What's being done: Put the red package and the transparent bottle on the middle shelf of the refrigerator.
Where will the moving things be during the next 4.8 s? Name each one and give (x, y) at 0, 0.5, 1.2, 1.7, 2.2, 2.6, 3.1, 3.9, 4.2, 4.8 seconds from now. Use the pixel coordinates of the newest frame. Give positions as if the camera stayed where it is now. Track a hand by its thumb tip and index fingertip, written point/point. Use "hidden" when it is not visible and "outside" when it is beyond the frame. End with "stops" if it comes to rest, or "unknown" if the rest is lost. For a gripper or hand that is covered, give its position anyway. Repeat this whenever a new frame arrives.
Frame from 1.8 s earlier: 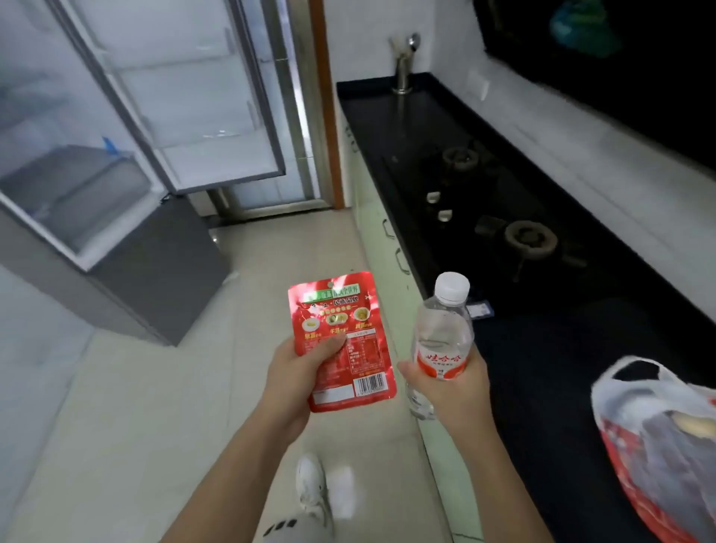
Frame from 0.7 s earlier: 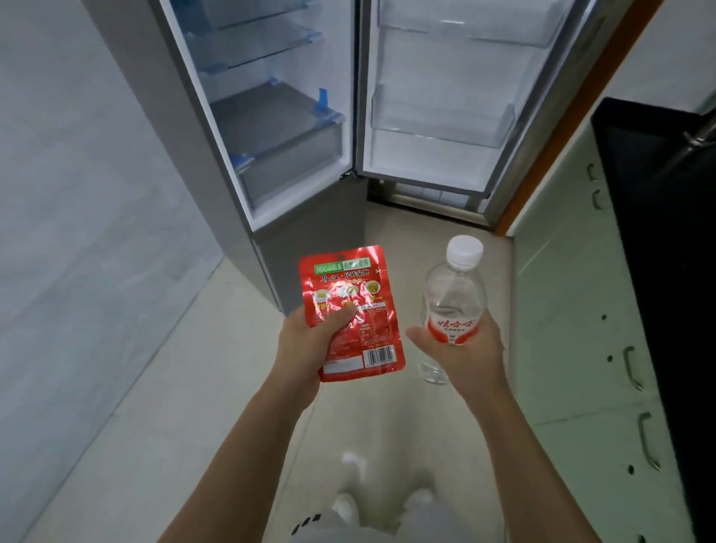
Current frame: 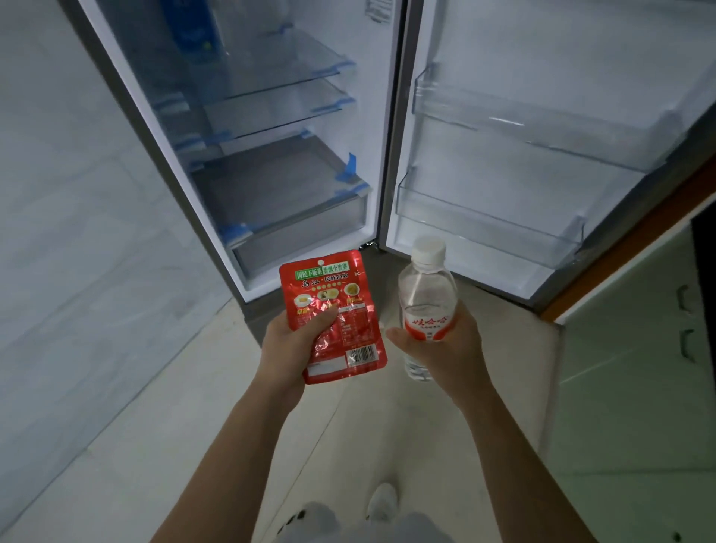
red food package: (333, 317) (315, 248) (276, 155) (255, 120) (220, 42) (216, 48) (217, 60) (220, 65) (222, 65) (266, 153)
transparent bottle with red and white label: (426, 310) (395, 242) (353, 160) (327, 117) (301, 32) (284, 33) (281, 31) (272, 16) (274, 23) (274, 23)
left hand: (334, 310)/(325, 303) (315, 239)/(306, 237) (275, 147)/(268, 149) (256, 108)/(249, 111) (223, 29)/(212, 24) (219, 34)/(208, 32) (221, 47)/(212, 47) (223, 51)/(212, 50) (225, 51)/(215, 52) (267, 145)/(260, 148)
right hand: (389, 333)/(417, 291) (366, 249)/(383, 218) (313, 148)/(330, 124) (291, 103)/(304, 81) (264, 7)/outside (254, 9)/outside (252, 22)/(265, 1) (265, 39)/(275, 32) (277, 41)/(288, 28) (316, 149)/(314, 128)

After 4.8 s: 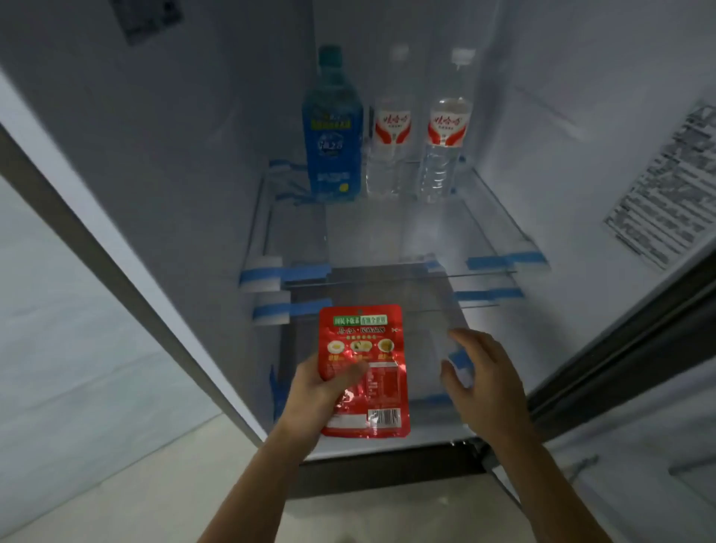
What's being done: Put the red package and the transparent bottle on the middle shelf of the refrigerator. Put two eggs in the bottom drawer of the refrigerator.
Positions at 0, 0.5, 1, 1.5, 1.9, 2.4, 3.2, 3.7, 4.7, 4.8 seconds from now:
red food package: (364, 371) (352, 394) (354, 387) (371, 343) (376, 327) (377, 330) (377, 330) (377, 330) hidden hidden
left hand: (366, 372)/(358, 358) (354, 393)/(349, 386) (357, 422)/(355, 384) (384, 375)/(383, 345) (392, 360)/(387, 327) (359, 417)/(352, 383) (427, 444)/(427, 390) outside unknown
right hand: (441, 369)/(449, 335) (396, 408)/(405, 380) (399, 409)/(410, 380) (401, 400)/(413, 371) (404, 401)/(416, 371) (401, 414)/(413, 380) (447, 422)/(473, 384) outside unknown

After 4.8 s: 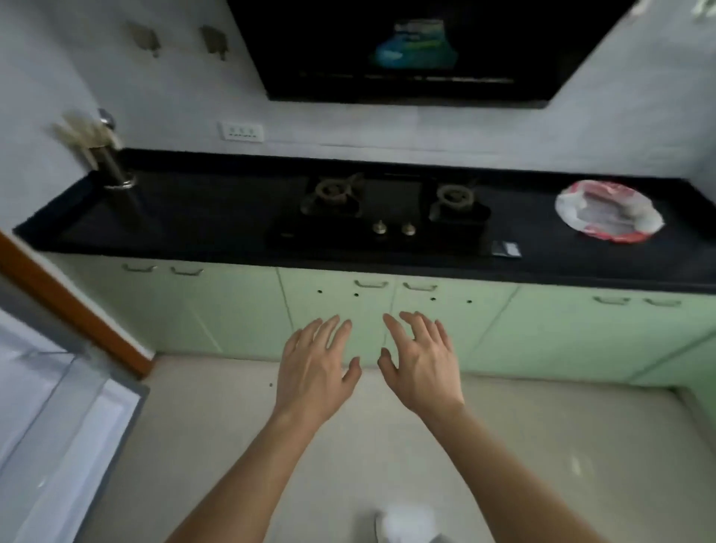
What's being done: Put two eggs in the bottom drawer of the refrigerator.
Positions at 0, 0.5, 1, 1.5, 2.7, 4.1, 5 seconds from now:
light brown egg: hidden (631, 208) (631, 208) (631, 208) (631, 208) (631, 208) (616, 210)
left hand: (353, 363)/(342, 332) (504, 432)/(498, 393) (650, 449)/(634, 406) outside (689, 234)/(671, 222) (612, 205)/(598, 195) (585, 206)/(573, 201)
right hand: (387, 357)/(393, 324) (564, 463)/(584, 433) (699, 492)/outside outside outside (641, 208)/(641, 200) (613, 205)/(616, 199)

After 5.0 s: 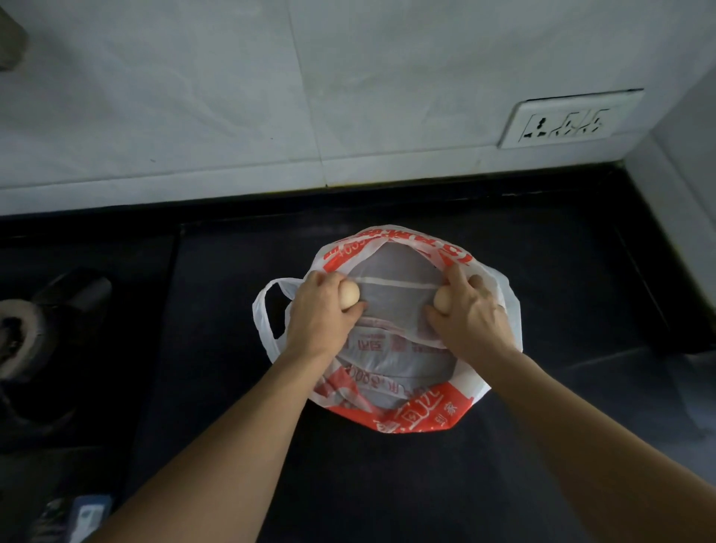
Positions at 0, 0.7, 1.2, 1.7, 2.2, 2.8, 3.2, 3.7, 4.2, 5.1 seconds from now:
light brown egg: (346, 293) (391, 353) (411, 444) outside hidden hidden hidden hidden hidden hidden
light brown egg: (445, 299) (537, 345) (573, 430) outside outside hidden hidden hidden hidden hidden
left hand: (366, 302)/(346, 282) (447, 355)/(429, 351) (502, 434)/(475, 438) outside unknown
right hand: (430, 299)/(445, 270) (486, 349)/(511, 351) (501, 441)/(519, 445) outside unknown

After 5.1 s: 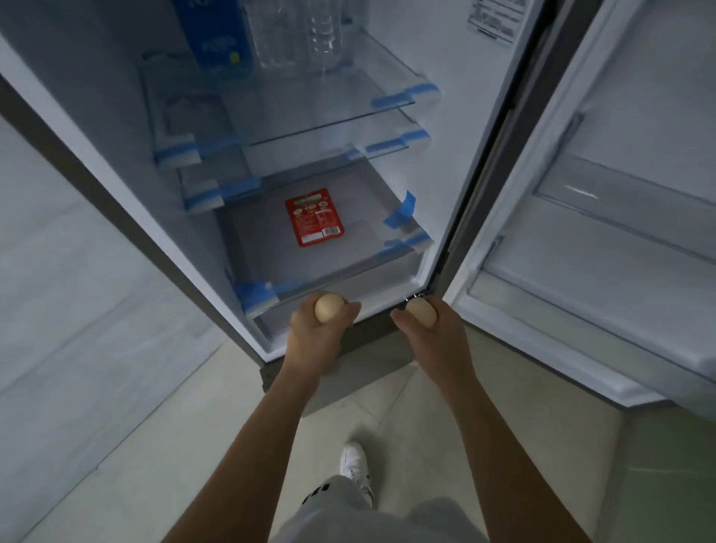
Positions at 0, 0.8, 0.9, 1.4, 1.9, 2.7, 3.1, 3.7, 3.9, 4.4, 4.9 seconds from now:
light brown egg: (329, 307) (304, 269) (302, 270) (306, 265) (308, 261) (317, 266) (315, 266) (306, 263) stops
light brown egg: (421, 312) (389, 221) (387, 220) (357, 228) (344, 233) (341, 238) (341, 239) (343, 221) stops
clear plastic refrigerator drawer: (341, 289) (341, 289) (341, 289) (341, 289) (341, 289) (341, 289) (341, 289) (341, 289) (341, 289) (343, 294) (358, 315)
left hand: (355, 300)/(345, 303) (327, 255)/(319, 261) (323, 255)/(314, 261) (323, 261)/(303, 255) (320, 262)/(303, 254) (333, 269)/(309, 261) (337, 271)/(307, 260) (308, 281)/(297, 260) (308, 283)/(296, 261) stops
right hand: (393, 313)/(405, 316) (368, 250)/(377, 244) (365, 248)/(375, 244) (344, 255)/(353, 242) (334, 253)/(348, 238) (334, 263)/(348, 244) (334, 267)/(347, 244) (394, 285)/(384, 296) (379, 291)/(364, 307) (373, 290)/(351, 303) (399, 334)/(372, 343)

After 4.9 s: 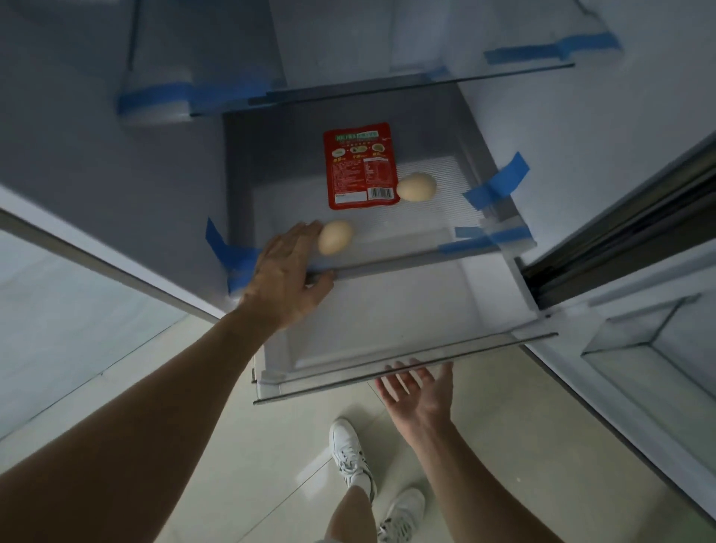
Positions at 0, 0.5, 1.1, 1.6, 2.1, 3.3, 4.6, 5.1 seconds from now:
light brown egg: (335, 237) (335, 237) (335, 237) (335, 237) (330, 230) (358, 340) (352, 346) (355, 348)
light brown egg: (416, 187) (416, 187) (416, 187) (416, 187) (397, 167) (469, 347) (395, 328) (399, 333)
clear plastic refrigerator drawer: (392, 319) (403, 368) (401, 362) stops
left hand: (330, 273)/(316, 228) (332, 274)/(319, 229) (333, 273)/(318, 225) (350, 261)/(315, 225) (352, 244)/(322, 221) (389, 336)/(372, 335) (370, 355)/(347, 346) (375, 352)/(343, 340)
right hand: (443, 358)/(402, 357) (461, 433)/(418, 424) (466, 437)/(429, 439) (466, 298)/(473, 301) (409, 217)/(394, 170) (423, 333)/(439, 357) (382, 338)/(405, 325) (386, 344)/(412, 324)

